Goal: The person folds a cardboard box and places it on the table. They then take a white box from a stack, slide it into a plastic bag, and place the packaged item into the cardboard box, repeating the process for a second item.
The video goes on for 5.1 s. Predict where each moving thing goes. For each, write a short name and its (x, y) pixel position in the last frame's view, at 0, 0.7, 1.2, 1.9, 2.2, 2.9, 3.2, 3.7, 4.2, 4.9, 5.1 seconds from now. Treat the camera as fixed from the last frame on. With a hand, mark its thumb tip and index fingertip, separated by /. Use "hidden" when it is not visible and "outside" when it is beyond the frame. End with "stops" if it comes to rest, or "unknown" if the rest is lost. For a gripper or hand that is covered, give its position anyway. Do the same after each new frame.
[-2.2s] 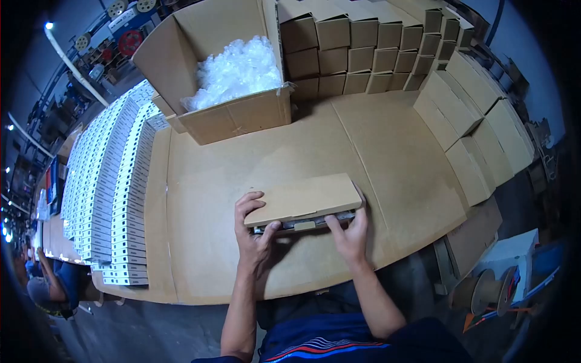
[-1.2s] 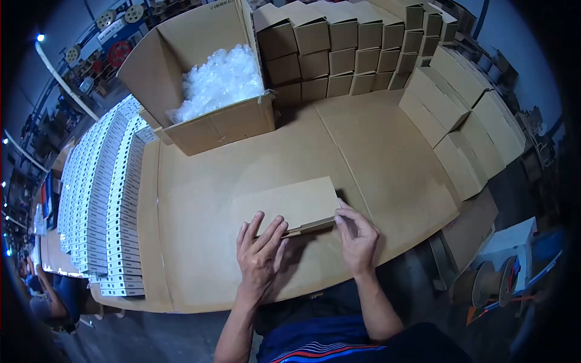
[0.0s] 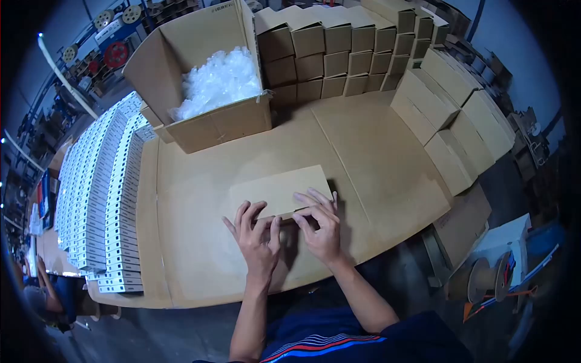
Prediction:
small cardboard box: (280, 193) (279, 192) (280, 192) (428, 185) (478, 158) (472, 145) (471, 146) stops
small cardboard box: (393, 13) (393, 13) (393, 13) (393, 13) (393, 13) (393, 13) (393, 13) (393, 13) (387, 7) (394, 12) (380, 67)
left hand: (275, 221)/(274, 222) (277, 222)/(271, 221) (272, 215)/(258, 204) (392, 185)/(391, 163) (456, 146)/(462, 120) (449, 128)/(459, 112) (447, 127)/(457, 111) (386, 42)/(387, 21) (381, 43)/(381, 25) outside (383, 49)/(383, 42)
right hand: (297, 217)/(300, 217) (293, 216)/(300, 215) (298, 212)/(315, 183) (435, 217)/(466, 202) (478, 186)/(499, 184) (476, 171)/(493, 167) (477, 174)/(490, 170) (420, 62)/(423, 57) (393, 14)/(405, 2) (398, 47)/(423, 30) (407, 94)/(437, 60)

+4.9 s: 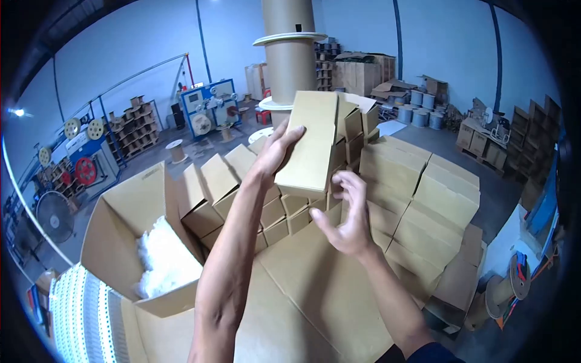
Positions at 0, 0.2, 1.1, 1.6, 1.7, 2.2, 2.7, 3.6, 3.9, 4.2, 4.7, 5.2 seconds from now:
small cardboard box: (309, 143) (304, 231) (257, 362) outside outside outside (219, 323) (198, 311) stops
white product box: hidden hidden hidden hidden hidden hidden hidden hidden hidden hidden (92, 262) (87, 302)
left hand: (301, 128)/(297, 118) (299, 220)/(302, 197) outside/(205, 359) (206, 362)/(212, 356) outside/(192, 359) outside (176, 333)/(176, 320) (118, 321)/(115, 314) (95, 283)/(91, 274) (98, 271)/(91, 257) (98, 267)/(94, 259) (92, 309)/(87, 308)
right hand: (313, 214)/(340, 174) (338, 256)/(364, 206) outside/(278, 327) outside/(271, 341) outside/(268, 349) (284, 360)/(274, 343) (249, 304)/(241, 292) (210, 309)/(208, 291) (114, 322)/(103, 309) (119, 300)/(104, 283) (124, 303)/(106, 282) (123, 306)/(106, 280)

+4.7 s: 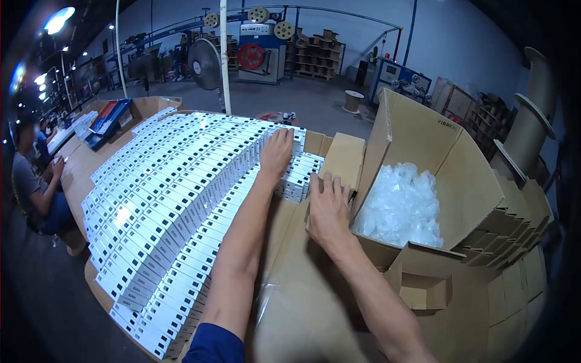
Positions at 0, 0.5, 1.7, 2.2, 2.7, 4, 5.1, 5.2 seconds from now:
white product box: (285, 132) (276, 180) (433, 207) (448, 203) (474, 269) outside outside outside
clear plastic bag: hidden hidden (422, 201) (424, 176) (445, 293) outside outside outside
left hand: (288, 144)/(291, 132) (273, 194)/(266, 187) (423, 191)/(418, 190) (411, 161)/(406, 161) (436, 285)/(430, 286) outside outside outside
right hand: (314, 215)/(317, 175) (312, 219)/(321, 173) (424, 200)/(421, 208) (436, 196)/(436, 206) (463, 287)/(460, 284) outside outside outside

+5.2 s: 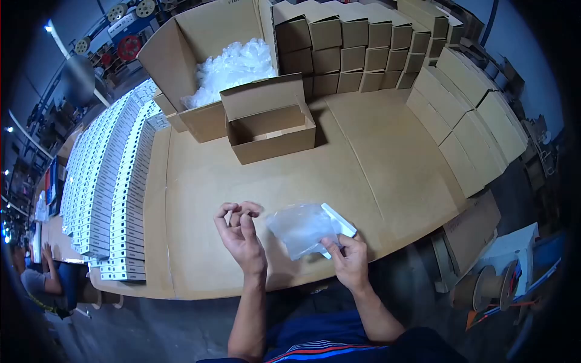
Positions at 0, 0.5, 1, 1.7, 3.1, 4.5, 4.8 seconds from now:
white product box: (336, 226) (352, 209) (336, 210) (299, 211) (286, 226) (291, 229) (294, 230)
left hand: (257, 213)/(243, 203) (301, 244)/(289, 224) (305, 246)/(293, 227) (309, 247)/(296, 222) (256, 227)/(264, 206) (267, 223)/(277, 221) (266, 221)/(275, 224)
right hand: (321, 243)/(323, 242) (359, 224)/(349, 214) (350, 218)/(344, 218) (320, 213)/(303, 207) (318, 227)/(319, 223) (318, 218)/(321, 214) (305, 238)/(299, 225)

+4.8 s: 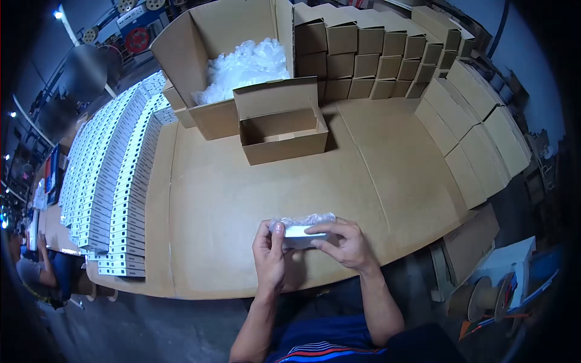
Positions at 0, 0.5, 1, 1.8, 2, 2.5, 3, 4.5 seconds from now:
white product box: (304, 234) (306, 234) (288, 210) (311, 112) (312, 117) (316, 124) stops
clear plastic bag: (303, 231) (304, 236) (286, 212) (310, 110) (310, 116) (315, 123) (313, 123) (319, 122)
left hand: (276, 225)/(284, 227) (296, 237)/(291, 217) (280, 214)/(276, 199) (270, 171)/(249, 141) (271, 169)/(249, 141) (269, 169)/(248, 140) (174, 155)/(160, 138) (131, 115)/(122, 111)
right hand: (315, 243)/(310, 230) (316, 240)/(315, 225) (307, 218)/(307, 207) (315, 117)/(319, 108) (315, 120)/(320, 112) (318, 125)/(322, 123) (311, 128)/(325, 107) (154, 115)/(154, 85)

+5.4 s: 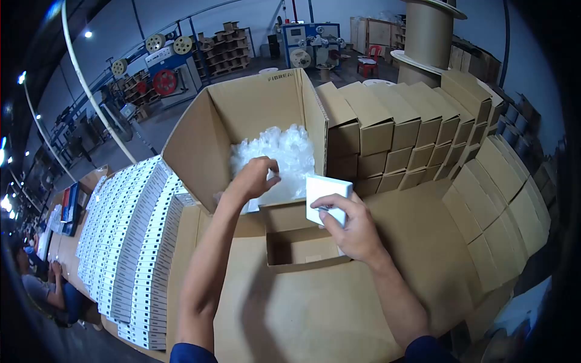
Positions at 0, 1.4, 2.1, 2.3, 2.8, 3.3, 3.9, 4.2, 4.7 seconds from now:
white product box: (328, 200) (365, 314) (348, 338) (353, 343) (339, 352) (345, 346) (344, 355) (327, 350) (324, 350)
clear plastic bag: hidden (313, 319) (311, 353) (316, 356) outside (307, 350) (324, 360) outside (324, 362)
left hand: (278, 180)/(273, 173) (275, 323)/(290, 316) (281, 352)/(287, 344) outside/(297, 355) (298, 351)/(292, 349) (316, 362)/(308, 350) outside/(316, 350) (324, 361)/(310, 344) (319, 360)/(312, 342)
right hand: (322, 216)/(317, 206) (351, 328)/(348, 326) (330, 354)/(336, 347) (334, 359)/(339, 355) outside/(332, 358) (334, 360)/(334, 353) outside/(350, 358) outside/(330, 350) (336, 349)/(328, 338)

